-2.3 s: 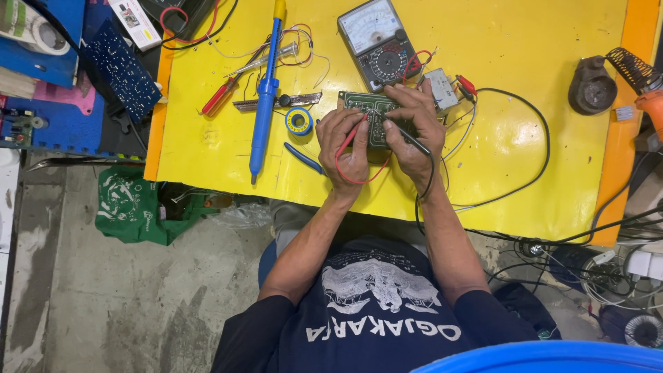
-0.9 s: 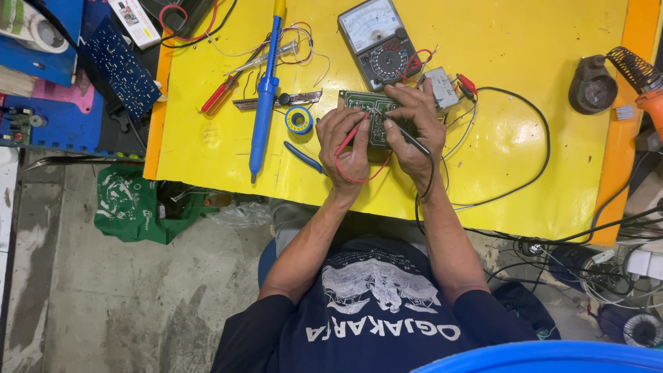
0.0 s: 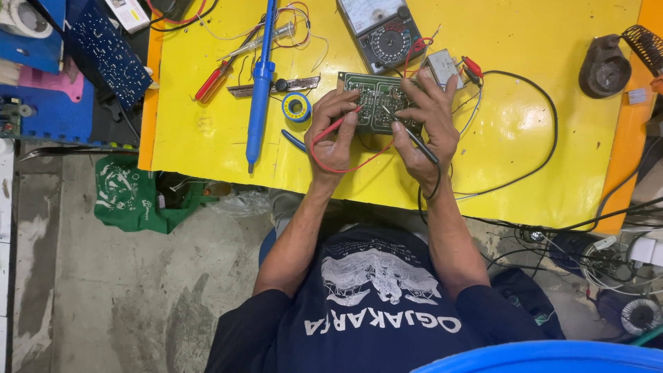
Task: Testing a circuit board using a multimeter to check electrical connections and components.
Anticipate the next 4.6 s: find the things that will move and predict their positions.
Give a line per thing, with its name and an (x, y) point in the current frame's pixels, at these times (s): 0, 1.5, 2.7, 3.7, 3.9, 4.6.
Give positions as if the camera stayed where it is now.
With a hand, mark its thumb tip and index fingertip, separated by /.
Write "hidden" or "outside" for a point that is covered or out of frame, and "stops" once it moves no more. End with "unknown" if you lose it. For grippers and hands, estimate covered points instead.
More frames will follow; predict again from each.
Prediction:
black multimeter probe: (417, 142) (399, 153) (401, 152) stops
left hand: (356, 114)/(353, 108) (354, 125)/(352, 121) stops
right hand: (395, 123)/(399, 116) (376, 136)/(381, 128) (378, 135)/(382, 127) (378, 135)/(382, 127) (378, 135)/(382, 127) (381, 129)/(384, 122)

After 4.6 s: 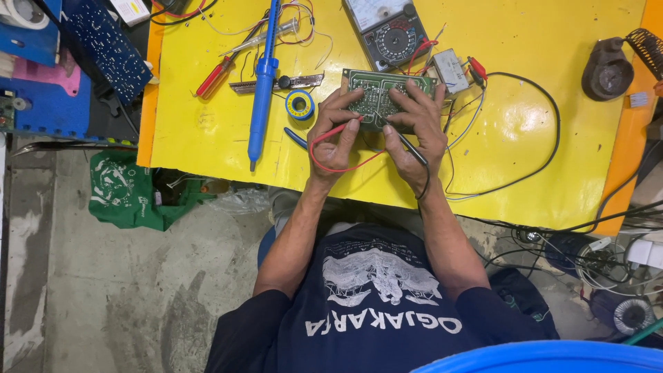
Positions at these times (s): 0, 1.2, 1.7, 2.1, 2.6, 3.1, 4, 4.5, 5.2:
red multimeter probe: (333, 132) (334, 130) (335, 129) (334, 129) (333, 129) (333, 131) (320, 128) stops
black multimeter probe: (410, 147) (409, 146) (409, 145) (408, 147) (403, 142) (403, 139) (403, 144) (389, 151) (386, 145)
left hand: (358, 121)/(358, 117) (362, 120)/(359, 115) (361, 121)/(359, 116) (362, 120)/(359, 115) (360, 120)/(358, 115) (360, 122)/(358, 117) (336, 113)/(338, 102) stops
right hand: (387, 127)/(391, 121) (383, 129)/(387, 120) (384, 128)/(387, 120) (384, 129)/(387, 120) (381, 125)/(385, 114) (380, 124)/(384, 113) (386, 125)/(391, 116) (370, 128)/(375, 121) (365, 127)/(370, 117)

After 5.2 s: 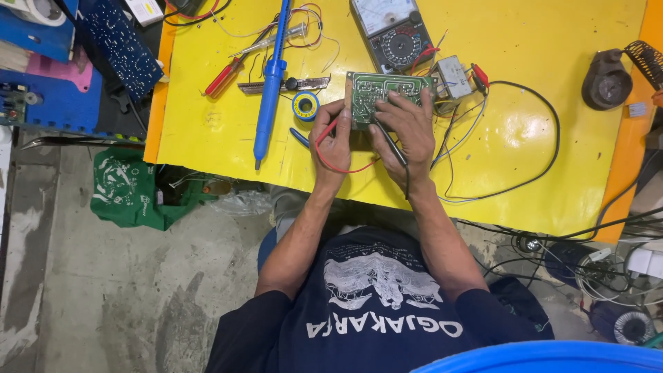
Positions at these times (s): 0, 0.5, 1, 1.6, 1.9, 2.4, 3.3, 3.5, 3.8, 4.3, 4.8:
black multimeter probe: (393, 145) (392, 147) (410, 140) (402, 131) (403, 133) (389, 145) (386, 147) (390, 147) (391, 148) (391, 149) (396, 146)
right hand: (373, 127)/(378, 118) (372, 132)/(375, 121) (386, 122)/(392, 109) (379, 120)/(384, 106) (381, 118)/(385, 105) (372, 124)/(375, 115) (370, 122)/(374, 116) (372, 123)/(376, 115) (373, 124)/(378, 117) (373, 125)/(377, 116) (378, 123)/(383, 113)

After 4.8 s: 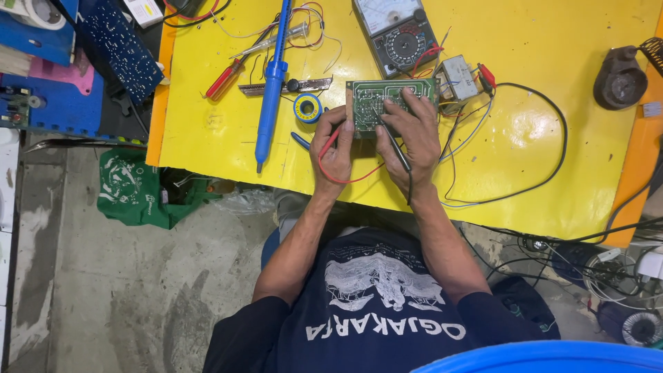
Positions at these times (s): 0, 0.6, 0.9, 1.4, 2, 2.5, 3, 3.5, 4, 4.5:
black multimeter probe: (399, 151) (400, 151) (406, 157) (404, 160) (405, 161) (439, 147) (411, 159) (409, 146) (402, 164) (399, 163)
right hand: (380, 128)/(386, 118) (380, 131)/(384, 120) (383, 134)/(387, 125) (385, 136)/(389, 129) (385, 133)/(391, 126) (420, 121)/(429, 110) (394, 143)/(398, 131) (391, 130)/(397, 117) (382, 148)/(385, 138) (380, 149)/(382, 138)

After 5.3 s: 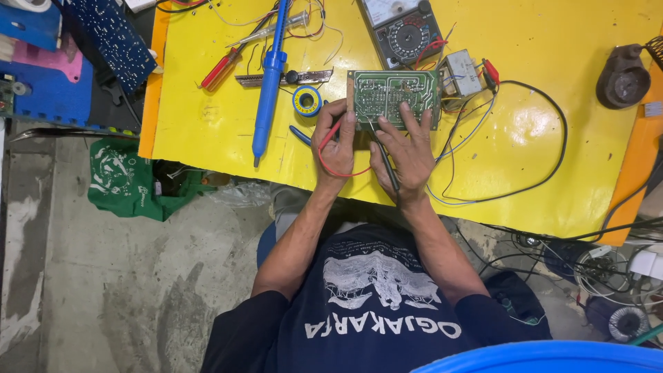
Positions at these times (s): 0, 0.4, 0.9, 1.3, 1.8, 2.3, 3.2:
red multimeter probe: (330, 133) (330, 132) (330, 132) (331, 134) (330, 135) (331, 135) (379, 160)
black multimeter probe: (387, 166) (386, 163) (391, 163) (397, 159) (401, 161) (404, 162) (574, 139)
left hand: (352, 116)/(352, 106) (351, 115)/(351, 106) (351, 115)/(352, 106) (351, 117)/(351, 106) (351, 118)/(352, 107) (351, 118)/(352, 107) (384, 147)/(376, 117)
right hand: (376, 142)/(379, 134) (375, 141)/(379, 132) (377, 142)/(381, 132) (380, 140)/(383, 130) (382, 143)/(385, 133) (384, 146)/(387, 137) (573, 135)/(603, 104)

